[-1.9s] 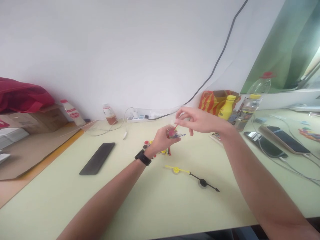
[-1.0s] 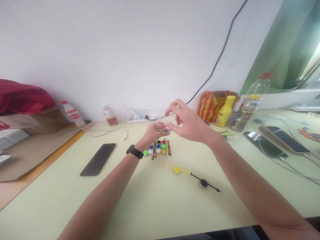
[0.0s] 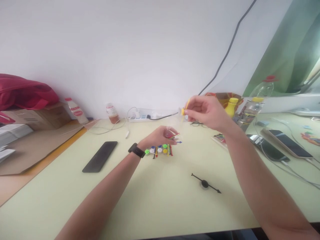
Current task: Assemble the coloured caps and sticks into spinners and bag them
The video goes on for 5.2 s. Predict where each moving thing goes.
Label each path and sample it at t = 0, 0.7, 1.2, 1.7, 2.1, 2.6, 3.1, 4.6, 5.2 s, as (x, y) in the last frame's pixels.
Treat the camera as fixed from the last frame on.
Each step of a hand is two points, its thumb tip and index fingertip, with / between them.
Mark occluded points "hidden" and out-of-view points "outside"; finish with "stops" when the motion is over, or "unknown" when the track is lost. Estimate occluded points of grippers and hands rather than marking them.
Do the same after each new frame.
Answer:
clear plastic bag: (173, 129) (176, 133) (176, 128) (176, 131) (176, 131) (173, 128) (174, 128) (178, 130) (179, 132)
yellow spinner: (183, 111) (185, 129) (177, 133) (177, 133) (177, 133) (173, 132) (174, 133) (178, 136) (179, 137)
black spinner: (205, 184) (205, 184) (205, 184) (205, 184) (205, 184) (205, 184) (205, 181) (180, 135) (181, 136)
left hand: (178, 144)/(177, 136) (180, 148)/(181, 140) (181, 143)/(181, 136) (182, 142)/(179, 137) (183, 142)/(183, 137) (180, 140)/(178, 131) (179, 142)/(178, 134) (185, 146)/(181, 139) (186, 148)/(182, 142)
right hand: (184, 115)/(187, 115) (187, 128)/(187, 130) (187, 110)/(186, 115) (173, 128)/(173, 115) (172, 125)/(172, 115) (183, 118)/(182, 108) (208, 183)/(210, 184) (187, 120)/(188, 118) (183, 125)/(184, 119)

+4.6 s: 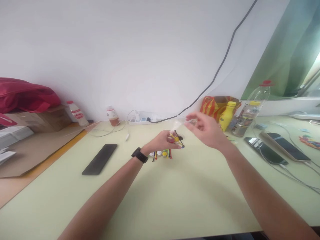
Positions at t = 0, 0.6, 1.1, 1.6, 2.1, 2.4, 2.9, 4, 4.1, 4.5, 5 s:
clear plastic bag: (177, 133) (178, 135) (177, 137) (174, 162) (174, 171) (173, 170) (171, 168) (173, 171) (173, 170) (173, 166) (172, 164)
yellow spinner: (177, 139) (177, 141) (177, 142) (170, 160) (173, 173) (172, 172) (171, 171) (173, 172) (172, 172) (172, 167) (171, 165)
black spinner: (179, 138) (180, 139) (180, 140) (178, 153) (176, 169) (174, 169) (173, 167) (175, 169) (175, 167) (174, 164) (174, 162)
red spinner: (171, 139) (172, 140) (172, 142) (171, 158) (169, 177) (168, 176) (167, 173) (168, 176) (168, 174) (168, 170) (168, 169)
left hand: (183, 149)/(179, 142) (185, 151)/(181, 145) (185, 153)/(183, 145) (179, 163)/(181, 155) (170, 154)/(171, 154) (166, 153)/(168, 150) (167, 152)/(166, 151) (170, 155)/(169, 155) (170, 154)/(168, 155) (166, 152)/(168, 151) (167, 152)/(167, 152)
right hand: (185, 124)/(187, 121) (181, 129)/(183, 122) (187, 126)/(187, 115) (179, 152)/(180, 158) (179, 152)/(177, 154) (182, 151)/(177, 149) (183, 148)/(179, 149) (178, 155)/(176, 155) (179, 154)/(177, 154) (182, 152)/(178, 150) (180, 151)/(178, 148)

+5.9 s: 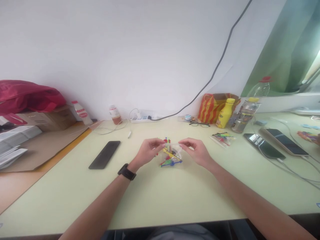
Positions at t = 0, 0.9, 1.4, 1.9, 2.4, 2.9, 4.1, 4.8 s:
clear plastic bag: (171, 156) (173, 157) (174, 167) (179, 171) (185, 151) (187, 143) (206, 137) (206, 137)
yellow spinner: (170, 155) (172, 157) (174, 165) (177, 170) hidden hidden hidden hidden
black spinner: (173, 153) (176, 158) (177, 162) (180, 167) hidden hidden hidden hidden
red spinner: (167, 158) (169, 159) (170, 167) (173, 173) hidden hidden hidden hidden
left hand: (166, 146)/(167, 145) (170, 149)/(171, 149) (176, 158)/(176, 159) (174, 159)/(171, 163) (161, 140)/(157, 150) (164, 143)/(160, 154) (183, 165)/(185, 148) (175, 161)/(184, 153)
right hand: (180, 145)/(178, 144) (178, 149)/(176, 148) (175, 156)/(177, 160) (180, 161)/(186, 163) (191, 144)/(194, 149) (188, 148)/(187, 153) (165, 178)/(153, 161) (164, 205)/(152, 165)

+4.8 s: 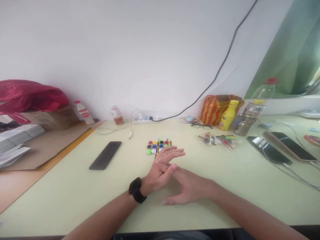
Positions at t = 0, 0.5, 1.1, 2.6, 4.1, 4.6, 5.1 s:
white stick: hidden hidden hidden hidden (182, 143) (177, 157) (176, 168)
left hand: (177, 165)/(186, 156) (179, 165)/(189, 159) (159, 146)/(161, 146) (169, 155)/(171, 149) (169, 152)/(170, 140) (173, 158)/(178, 158) (173, 169)/(177, 171)
right hand: (164, 211)/(153, 168) (169, 219)/(155, 172) (174, 167)/(169, 156) (172, 160)/(168, 151) (185, 144)/(182, 144) (177, 159)/(175, 158) (174, 171)/(175, 170)

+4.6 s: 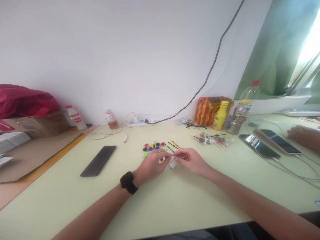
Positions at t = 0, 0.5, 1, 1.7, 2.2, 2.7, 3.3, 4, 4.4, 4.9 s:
white cap: (173, 165) (173, 165) (173, 165) (173, 165) (173, 165) (175, 172) stops
white stick: (173, 156) (173, 167) (174, 168) (175, 170) (174, 169) (175, 170) stops
left hand: (170, 158)/(174, 158) (169, 169)/(174, 171) (173, 170)/(174, 173) (177, 174)/(177, 176) (171, 170)/(175, 173) (171, 173)/(178, 173) (172, 175)/(178, 175) (173, 177)/(176, 169) (164, 159)/(167, 156) (157, 159)/(170, 154)
right hand: (173, 158)/(171, 158) (170, 170)/(172, 170) (171, 173)/(174, 168) (181, 167)/(179, 169) (176, 173)/(177, 172) (182, 172)/(179, 174) (182, 173)/(179, 175) (181, 168)/(177, 164) (190, 149)/(202, 168) (185, 156)/(180, 152)

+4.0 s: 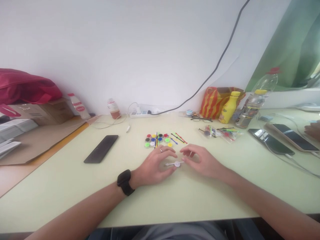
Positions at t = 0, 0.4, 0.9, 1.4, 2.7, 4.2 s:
yellow stick: (180, 139) (180, 139) (180, 139) (180, 139) (197, 134) hidden
left hand: (175, 168)/(178, 160) (166, 149)/(170, 146) (158, 149)/(172, 144) (164, 149)/(171, 147) (166, 151)/(170, 151) (165, 151)/(169, 150)
right hand: (183, 159)/(180, 155) (195, 139)/(207, 160) (188, 147)/(183, 143) (187, 149)/(182, 145) (191, 137)/(192, 138) (188, 146)/(178, 145)

